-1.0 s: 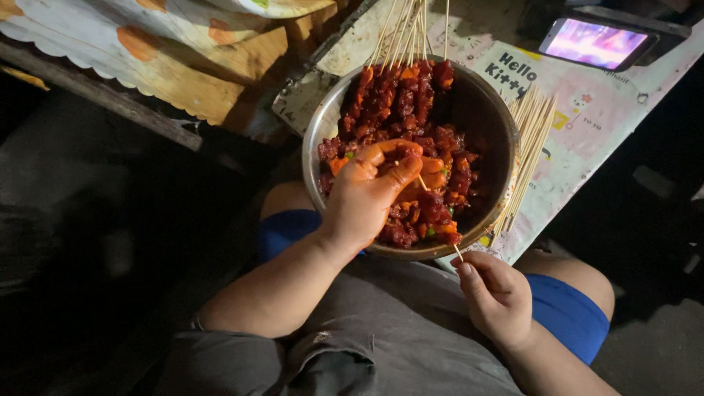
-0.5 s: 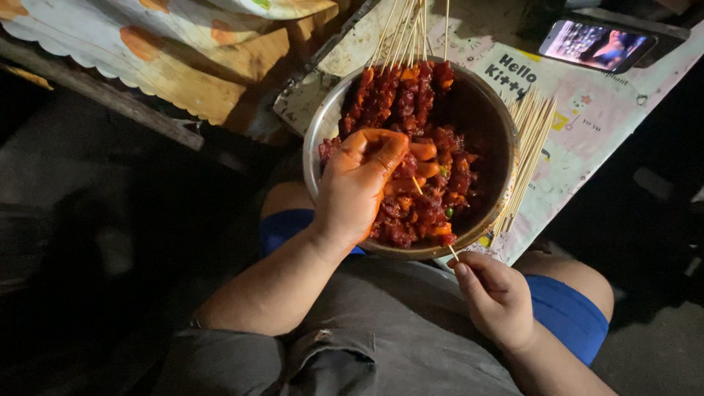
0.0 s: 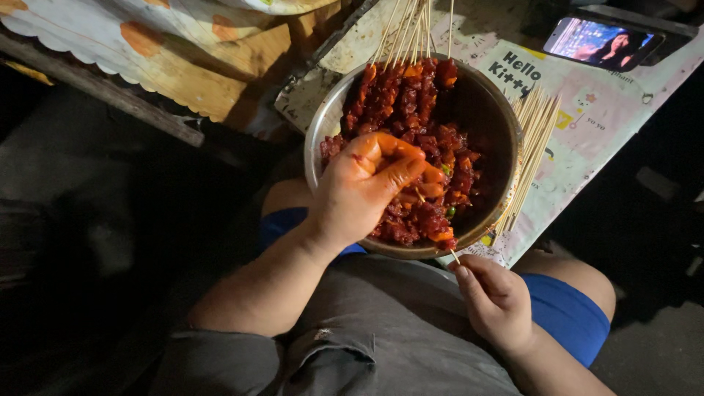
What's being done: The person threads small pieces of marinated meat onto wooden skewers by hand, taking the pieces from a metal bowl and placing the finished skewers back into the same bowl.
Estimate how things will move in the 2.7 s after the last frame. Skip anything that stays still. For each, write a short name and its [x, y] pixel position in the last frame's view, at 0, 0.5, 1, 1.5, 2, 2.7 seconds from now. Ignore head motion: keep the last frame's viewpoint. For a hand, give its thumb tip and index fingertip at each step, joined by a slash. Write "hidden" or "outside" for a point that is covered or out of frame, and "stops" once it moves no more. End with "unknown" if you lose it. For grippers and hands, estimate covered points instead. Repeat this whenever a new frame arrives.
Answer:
wooden skewer with marinated meat: [437, 223] [438, 224] [439, 225] [449, 219] [454, 221] [447, 219]
small piece of marinated meat: hidden hidden hidden [428, 167] [445, 201] hidden
left hand: [414, 164]/[418, 161] [418, 171]/[425, 159] [416, 170]/[425, 156] [427, 179]/[441, 172] [457, 218]/[469, 212] [448, 199]/[460, 207]

